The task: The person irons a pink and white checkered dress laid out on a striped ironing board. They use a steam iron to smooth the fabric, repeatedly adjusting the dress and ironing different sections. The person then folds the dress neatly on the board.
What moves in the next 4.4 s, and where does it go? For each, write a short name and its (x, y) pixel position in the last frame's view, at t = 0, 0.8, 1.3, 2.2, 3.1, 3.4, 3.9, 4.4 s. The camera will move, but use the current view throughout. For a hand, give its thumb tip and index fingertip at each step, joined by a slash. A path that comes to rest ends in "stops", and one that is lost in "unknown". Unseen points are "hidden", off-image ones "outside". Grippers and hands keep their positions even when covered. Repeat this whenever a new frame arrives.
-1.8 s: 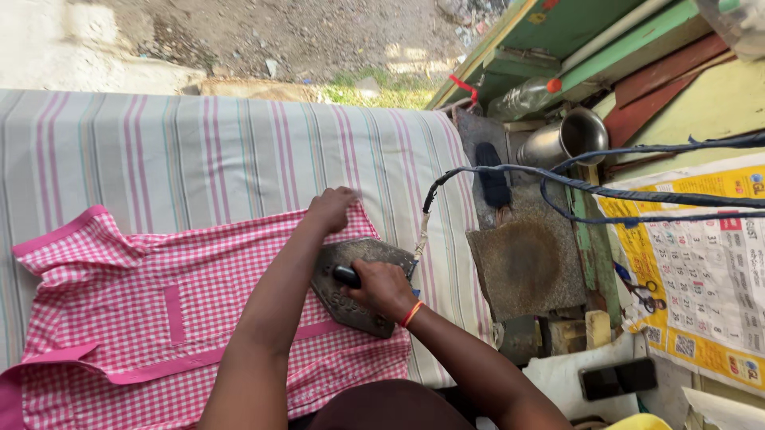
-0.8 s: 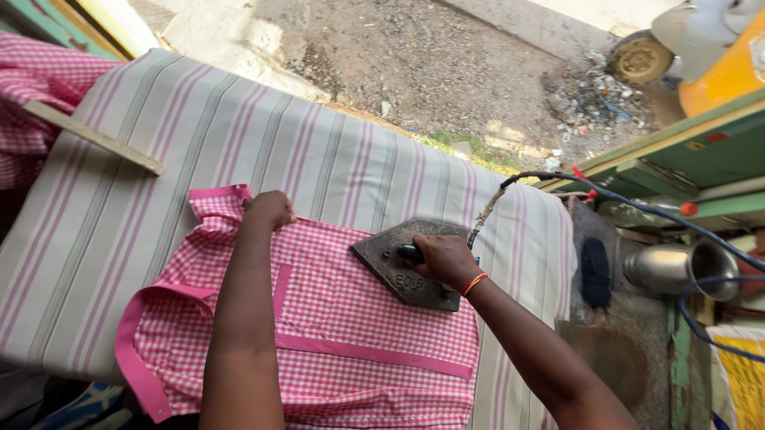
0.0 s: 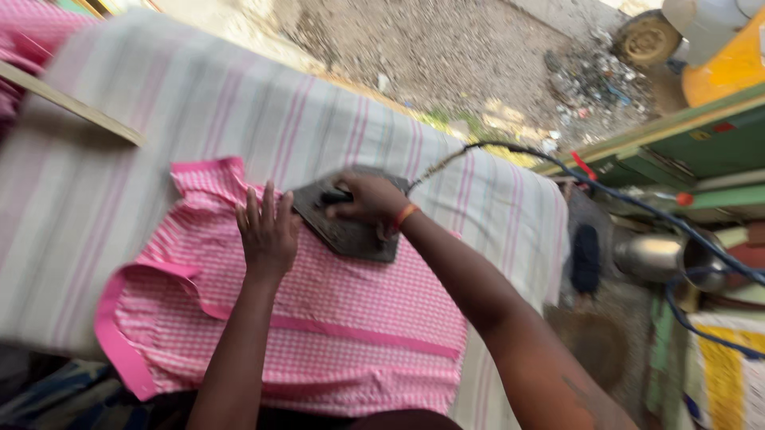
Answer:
heavy metal iron with black handle: (353, 213) (393, 286) (450, 264) (456, 260) (575, 350) (579, 356) stops
pink and white checkered dress: (299, 299) (299, 299) (299, 299) (299, 299) (299, 299) (314, 314) (309, 293) (300, 293)
left hand: (300, 223)/(293, 198) (391, 396)/(386, 373) (411, 368)/(404, 341) (288, 393)/(288, 392) (126, 375)/(118, 354) (178, 347)/(135, 336) (179, 297)/(172, 293) (175, 294)/(169, 253)
right hand: (331, 212)/(338, 185) (392, 287)/(400, 252) (455, 263)/(471, 249) (465, 257)/(473, 248) (580, 360)/(599, 355) (467, 355)/(473, 338) (369, 320)/(368, 310) (343, 367)/(369, 336)

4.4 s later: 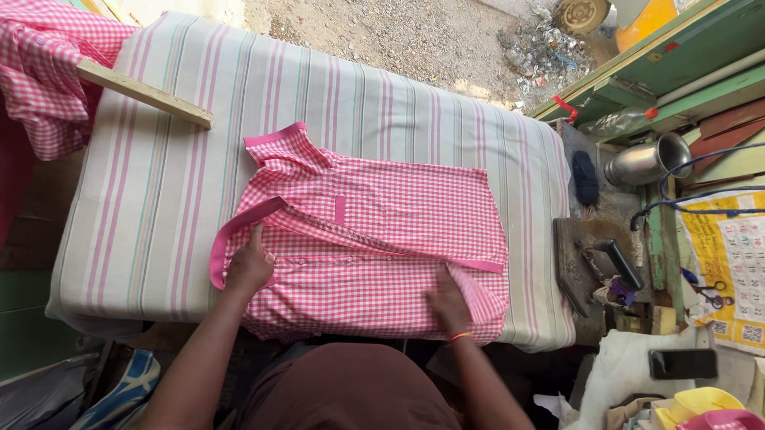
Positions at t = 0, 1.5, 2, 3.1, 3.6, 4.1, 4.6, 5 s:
left hand: (271, 255)/(259, 221) (278, 308)/(274, 290) (274, 254)/(264, 257) (262, 250)/(253, 255) (268, 251)/(262, 254) (268, 250)/(263, 254) (272, 255)/(262, 258) (275, 253)/(266, 258)
right hand: (422, 289)/(436, 262) (435, 240)/(435, 232) (294, 214)/(296, 189) (269, 256)/(274, 251) (275, 254)/(277, 255) (282, 259)/(276, 255) (277, 259)/(271, 258) (278, 248)/(277, 255)

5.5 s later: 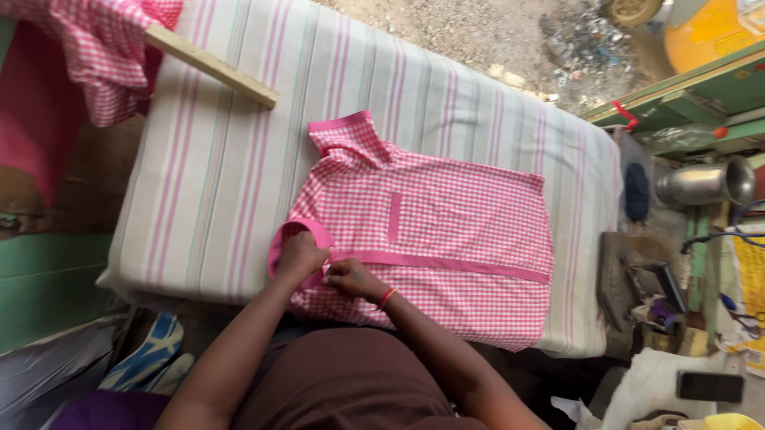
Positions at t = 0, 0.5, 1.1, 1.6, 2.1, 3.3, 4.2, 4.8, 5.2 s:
pink and white checkered dress: (422, 242) (423, 247) (431, 243) (432, 239) (435, 241) (433, 246) (413, 248) (415, 251) (436, 258)
left hand: (324, 250)/(312, 246) (339, 278)/(334, 271) (352, 265)/(347, 257) (350, 262)/(349, 260) (352, 262)/(342, 261) (352, 262)/(344, 262) (323, 252)/(316, 235) (352, 279)/(339, 264) (517, 329)/(513, 290)
right hand: (328, 274)/(332, 279) (359, 259)/(357, 250) (361, 257)/(358, 255) (362, 258)/(357, 259) (360, 260)/(358, 258) (364, 262)/(356, 258) (473, 277)/(483, 280) (508, 289)/(503, 280) (562, 273)/(561, 272)

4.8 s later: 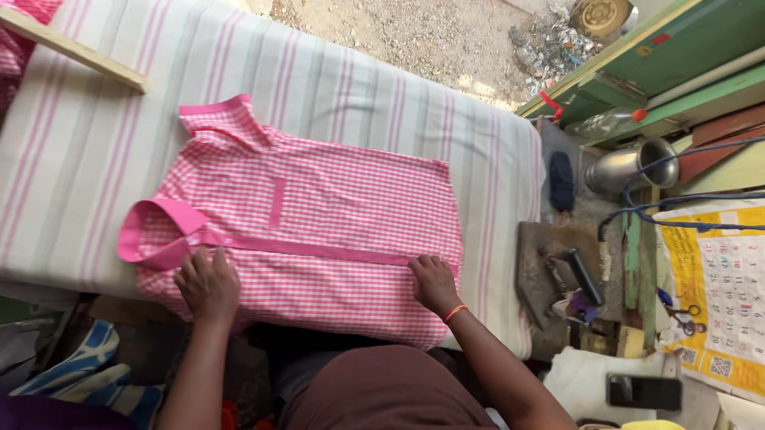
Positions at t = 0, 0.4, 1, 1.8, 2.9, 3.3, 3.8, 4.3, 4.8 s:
left hand: (240, 263)/(224, 246) (435, 318)/(431, 276) (410, 280)/(404, 262) (408, 265)/(408, 263) (414, 265)/(411, 264) (413, 262)/(402, 261) (342, 272)/(331, 265) (204, 251)/(143, 215) (212, 251)/(190, 247)
right hand: (419, 273)/(413, 263) (471, 252)/(469, 251) (418, 263)/(417, 260) (417, 265)/(414, 265) (421, 265)/(421, 266) (419, 262)/(421, 263) (450, 265)/(451, 240) (451, 266)/(468, 254) (445, 250)/(448, 246)

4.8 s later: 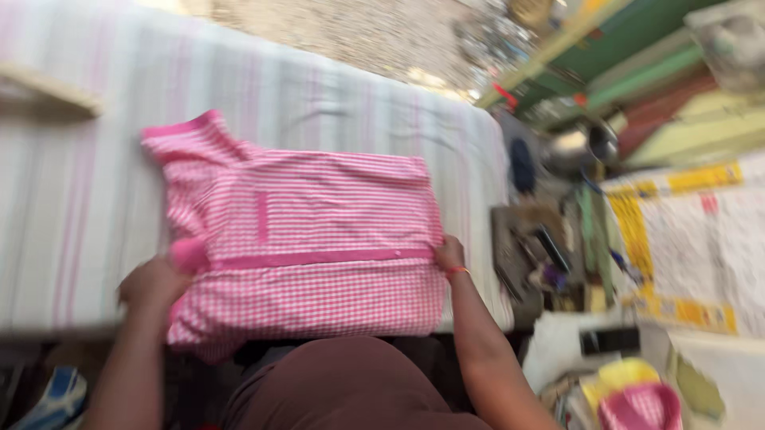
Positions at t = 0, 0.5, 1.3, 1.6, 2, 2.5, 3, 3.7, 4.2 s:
pink and white checkered dress: (305, 239) (293, 199) (340, 225) (327, 238) (328, 249) (321, 255) (317, 257) (328, 256) (328, 256)
left hand: (196, 277)/(170, 276) (124, 175)/(114, 149) (202, 268)/(213, 249) (149, 275)/(153, 268) (180, 265)/(173, 256) (194, 271)/(170, 279) (166, 326)/(151, 289) (346, 327)/(349, 287) (224, 356)/(196, 327)
right hand: (431, 245)/(433, 241) (490, 197)/(487, 193) (474, 275)/(471, 268) (474, 280)/(467, 269) (462, 263)/(474, 275) (463, 266)/(465, 280) (463, 283)/(465, 289) (350, 298)/(357, 270) (409, 270)/(418, 250)

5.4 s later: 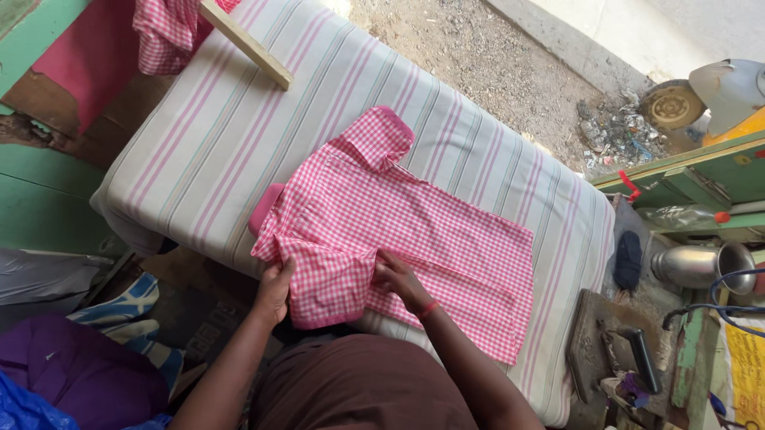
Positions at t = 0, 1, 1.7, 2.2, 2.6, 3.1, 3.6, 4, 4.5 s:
pink and white checkered dress: (398, 245) (397, 261) (401, 249) (411, 246) (403, 244) (405, 247) (395, 265) (390, 268) (395, 255)
left hand: (291, 258)/(300, 260) (301, 274)/(294, 241) (299, 233)/(304, 254) (277, 228)/(281, 231) (286, 178)/(285, 169) (311, 184)/(311, 183) (306, 176)/(311, 174) (325, 206)/(328, 206) (319, 193)/(322, 183)
right hand: (381, 268)/(378, 254) (367, 307)/(360, 300) (374, 250)/(375, 247) (357, 296)/(355, 263) (506, 244)/(508, 228) (520, 265)/(524, 265) (474, 310)/(473, 306) (357, 245)/(354, 260) (361, 253)/(362, 266)

